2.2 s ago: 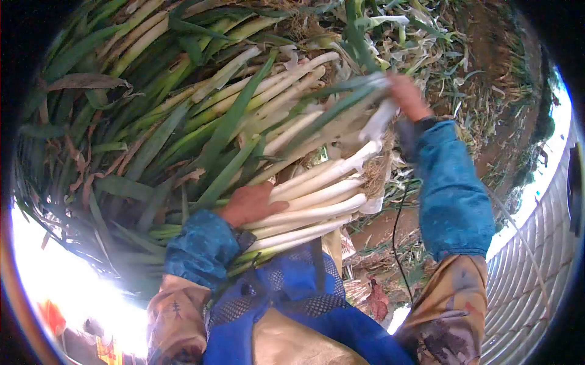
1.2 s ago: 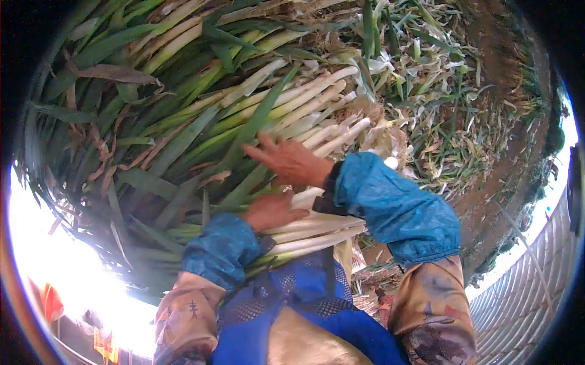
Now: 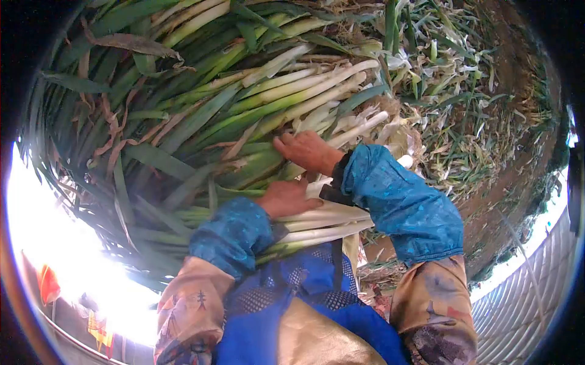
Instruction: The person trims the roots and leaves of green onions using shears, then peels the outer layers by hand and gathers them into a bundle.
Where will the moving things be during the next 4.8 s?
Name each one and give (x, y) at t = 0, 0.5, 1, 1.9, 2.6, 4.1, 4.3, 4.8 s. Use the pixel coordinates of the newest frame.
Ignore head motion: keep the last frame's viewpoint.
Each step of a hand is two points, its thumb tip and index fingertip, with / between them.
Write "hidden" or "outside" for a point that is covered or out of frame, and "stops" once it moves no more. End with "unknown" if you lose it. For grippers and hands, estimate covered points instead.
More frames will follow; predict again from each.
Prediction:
bundle of peeled green onions: (306, 219) (321, 206) (320, 208) (321, 212) (325, 216) (327, 209) stops
thin green onion: hidden (275, 146) (275, 146) (275, 146) (275, 146) (275, 146) (296, 150) (416, 88)
pale green onion: (332, 131) (332, 131) (332, 131) (291, 170) (304, 183) hidden hidden hidden
strip of outer onion leaves: (261, 162) (487, 90) hidden hidden hidden hidden hidden hidden
left hand: (320, 205)/(303, 182) (317, 204)/(301, 187) (318, 206)/(300, 190) (318, 209)/(301, 193) (321, 221)/(305, 201) (318, 189)/(302, 189) (315, 191)/(301, 192) (313, 185)/(304, 188)
right hand: (293, 155)/(281, 145) (522, 95)/(524, 91) (330, 152)/(325, 133) (324, 156)/(327, 140) (335, 176)/(343, 175) (390, 133)/(392, 138) (413, 126)/(415, 128) (402, 167)/(403, 163)

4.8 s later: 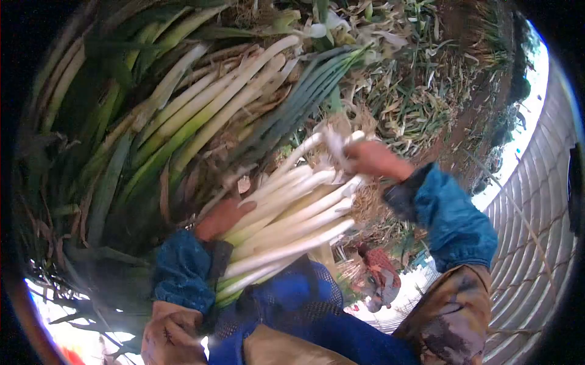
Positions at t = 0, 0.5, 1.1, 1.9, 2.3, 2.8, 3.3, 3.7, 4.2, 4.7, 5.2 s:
bundle of peeled green onions: (279, 224) (274, 221) (270, 211) (259, 229) (279, 222) (279, 229) (285, 233) (294, 238) (288, 238) (286, 247) (295, 243)
thin green onion: (352, 57) (355, 56) (417, 47) (76, 41) stops
flat green leaf scrap: hidden hidden hidden (338, 103) (338, 103) (338, 103) (338, 103) (338, 103) (377, 79) hidden hidden
left hand: (253, 205)/(247, 206) (252, 208)/(242, 207) (246, 214)/(247, 201) (253, 207)/(260, 201) (257, 208)/(250, 209) (259, 221)/(245, 212) (273, 220)/(256, 217) (272, 230)/(259, 223) (270, 230)/(253, 227) (276, 242)/(260, 232) (278, 238)/(262, 229)
right hand: (351, 158)/(352, 150) (339, 70)/(351, 65) (413, 46)/(407, 42) (278, 189)/(281, 154) (348, 165)/(353, 166) (367, 148)/(366, 145) (367, 103)/(371, 102) (433, 104)/(430, 99) (408, 102)/(409, 101) (274, 186)/(254, 176) (328, 188)/(319, 186)

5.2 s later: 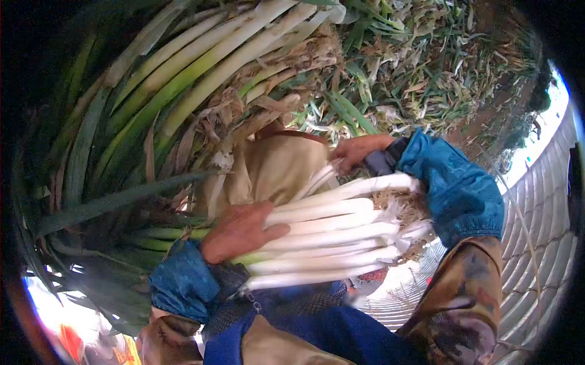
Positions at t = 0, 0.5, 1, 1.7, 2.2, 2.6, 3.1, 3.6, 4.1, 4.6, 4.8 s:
bundle of peeled green onions: (306, 237) (314, 221) (309, 215) (306, 189) (309, 195) (298, 199) (293, 199) (295, 204) (287, 200) (286, 199) (285, 195)
green and pale leaf scrap: (355, 117) (341, 126) (440, 59) hidden hidden hidden hidden hidden hidden hidden hidden
left hand: (285, 230)/(266, 215) (287, 214)/(266, 204) (286, 207)/(267, 198) (273, 179)/(268, 172) (283, 183)/(278, 175) (275, 181)/(264, 180) (268, 178)/(256, 177) (276, 181)/(265, 181) (270, 174)/(259, 178) (266, 171)/(256, 179) (264, 172)/(252, 177)
right hand: (349, 170)/(338, 165) (368, 144)/(364, 142) (460, 75)/(462, 79) (368, 158)/(371, 158) (438, 132)/(433, 136) (471, 114)/(473, 109) (467, 119)/(466, 118) (375, 147)/(379, 140) (386, 157)/(389, 150) (389, 177)/(386, 168) (387, 171)/(388, 166)

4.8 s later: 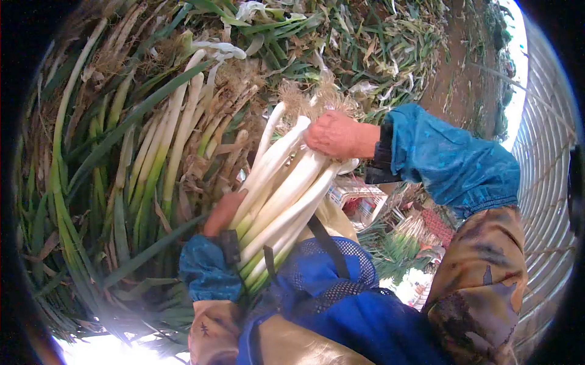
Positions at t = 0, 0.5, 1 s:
right hand: (319, 141)/(319, 137) (347, 171)/(342, 158) (339, 139)/(338, 134)

